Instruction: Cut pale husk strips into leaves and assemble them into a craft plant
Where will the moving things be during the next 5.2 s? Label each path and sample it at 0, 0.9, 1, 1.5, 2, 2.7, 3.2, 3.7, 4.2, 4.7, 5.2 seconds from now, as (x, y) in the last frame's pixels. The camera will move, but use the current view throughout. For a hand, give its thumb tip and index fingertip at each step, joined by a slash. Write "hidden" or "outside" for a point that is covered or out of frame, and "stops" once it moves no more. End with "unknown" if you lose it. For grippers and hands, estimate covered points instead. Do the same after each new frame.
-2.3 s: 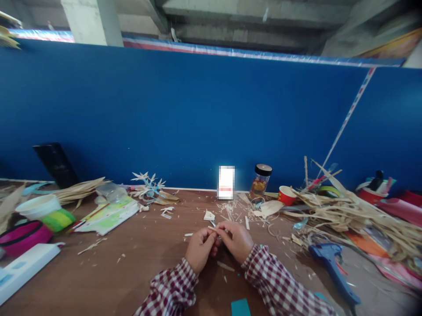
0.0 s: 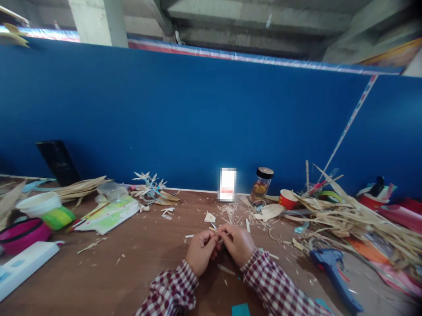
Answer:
pale husk strip: (214, 231) (219, 224) (216, 226) (216, 229) (215, 233) (215, 233) (213, 226) (220, 232) (215, 233) stops
left hand: (220, 234)/(219, 244) (215, 232)/(217, 235) (213, 230)/(214, 234) (217, 232)/(218, 235) (217, 235)/(218, 238) (220, 235)/(219, 243) (215, 228)/(216, 231) (221, 235)/(222, 242) (220, 235)/(219, 243) stops
right hand: (221, 231)/(217, 235) (224, 228)/(224, 234) (223, 230)/(224, 237) (221, 232)/(221, 238) (219, 234)/(215, 230) (219, 232)/(214, 235) (232, 219)/(228, 213) (224, 225)/(220, 230) (220, 233)/(213, 239) (218, 234)/(213, 236) (221, 232)/(215, 233)

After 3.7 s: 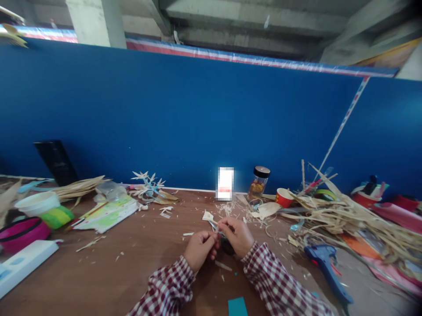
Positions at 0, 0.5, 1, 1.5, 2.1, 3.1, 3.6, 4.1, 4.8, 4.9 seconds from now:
pale husk strip: (217, 229) (212, 230) (212, 231) (214, 231) (212, 220) (210, 221) (216, 229) (213, 230) (175, 208) (167, 210)
left hand: (219, 233)/(219, 239) (217, 232)/(216, 240) (217, 234)/(216, 241) (216, 234)/(217, 242) (212, 228)/(216, 232) (211, 227)/(214, 231) (218, 233)/(220, 240) (217, 233)/(218, 240) (171, 213)/(176, 211) (160, 213)/(167, 209)
right hand: (222, 223)/(217, 227) (217, 231)/(210, 237) (216, 232)/(211, 234) (218, 230)/(213, 230) (226, 221)/(222, 214) (225, 220)/(222, 214) (220, 225)/(217, 231) (218, 230)/(213, 235) (234, 217)/(231, 213) (233, 218)/(230, 213)

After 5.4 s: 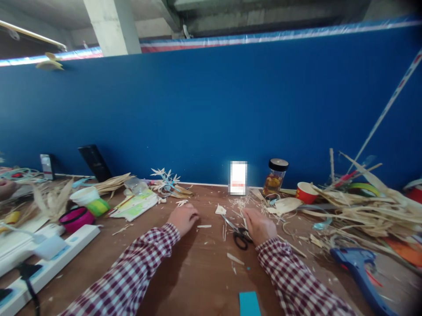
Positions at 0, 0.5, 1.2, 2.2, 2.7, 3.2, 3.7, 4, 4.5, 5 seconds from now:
pale husk strip: (204, 226) (206, 219) (227, 217) (226, 218) (230, 215) (227, 221) (225, 220) (239, 223) (225, 219) (224, 220)
left hand: (197, 215)/(198, 216) (203, 218)/(205, 220) (228, 218)/(228, 217) (231, 223)/(232, 228) (230, 220)/(232, 223) (233, 223)/(234, 227) (231, 225)/(232, 231) (236, 225)/(237, 231) (232, 223)/(233, 227) (230, 224)/(231, 228)
right hand: (245, 213)/(242, 209) (246, 213)/(242, 210) (234, 220)/(230, 211) (232, 220)/(228, 221) (250, 207)/(245, 203) (234, 219)/(227, 219) (231, 221)/(226, 221) (244, 213)/(240, 212) (231, 220)/(226, 221) (231, 221)/(225, 220)

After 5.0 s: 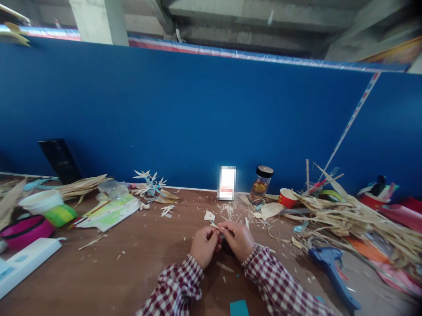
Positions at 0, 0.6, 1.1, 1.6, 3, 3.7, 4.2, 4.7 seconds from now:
pale husk strip: (216, 226) (230, 214) (219, 225) (217, 226) (216, 227) (215, 222) (221, 226) (217, 219)
left hand: (220, 230)/(221, 235) (221, 228)/(220, 235) (215, 226)/(218, 228) (218, 225)/(217, 228) (222, 230)/(223, 236) (216, 223)/(218, 228) (223, 231)/(225, 240) (218, 224)/(221, 228)
right hand: (221, 228)/(215, 226) (231, 219)/(228, 211) (224, 231)/(217, 221) (222, 230)/(218, 220) (222, 227)/(217, 229) (227, 221)/(223, 214) (223, 225)/(218, 226) (234, 217)/(229, 214)

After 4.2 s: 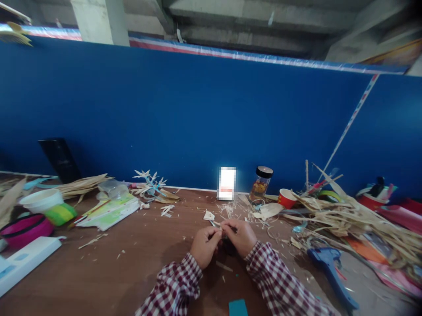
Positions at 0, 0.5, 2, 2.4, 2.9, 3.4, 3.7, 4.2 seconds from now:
pale husk strip: (221, 226) (216, 219) (216, 226) (230, 232) (216, 228) (233, 233) (181, 204) hidden
left hand: (223, 231)/(224, 240) (218, 224)/(221, 228) (221, 230)/(221, 238) (228, 236)/(231, 242) (222, 230)/(223, 237) (231, 236)/(235, 244) (179, 210)/(182, 207) (163, 215)/(165, 214)
right hand: (223, 225)/(218, 225) (233, 217)/(229, 214) (222, 228)/(219, 229) (233, 220)/(232, 223) (222, 228)/(218, 225) (235, 219)/(232, 222) (240, 217)/(237, 218) (243, 217)/(239, 213)

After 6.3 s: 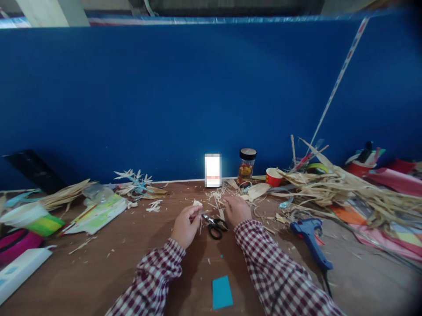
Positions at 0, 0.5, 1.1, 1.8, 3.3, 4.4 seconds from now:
left hand: (201, 215)/(204, 208) (221, 213)/(223, 210) (218, 198)/(218, 199) (211, 194)/(213, 190) (191, 216)/(194, 211) (215, 295)/(217, 284)
right hand: (228, 202)/(224, 199) (229, 201)/(225, 198) (226, 200)/(222, 198) (231, 198)/(227, 193) (219, 200)/(215, 196) (216, 247)/(216, 239)

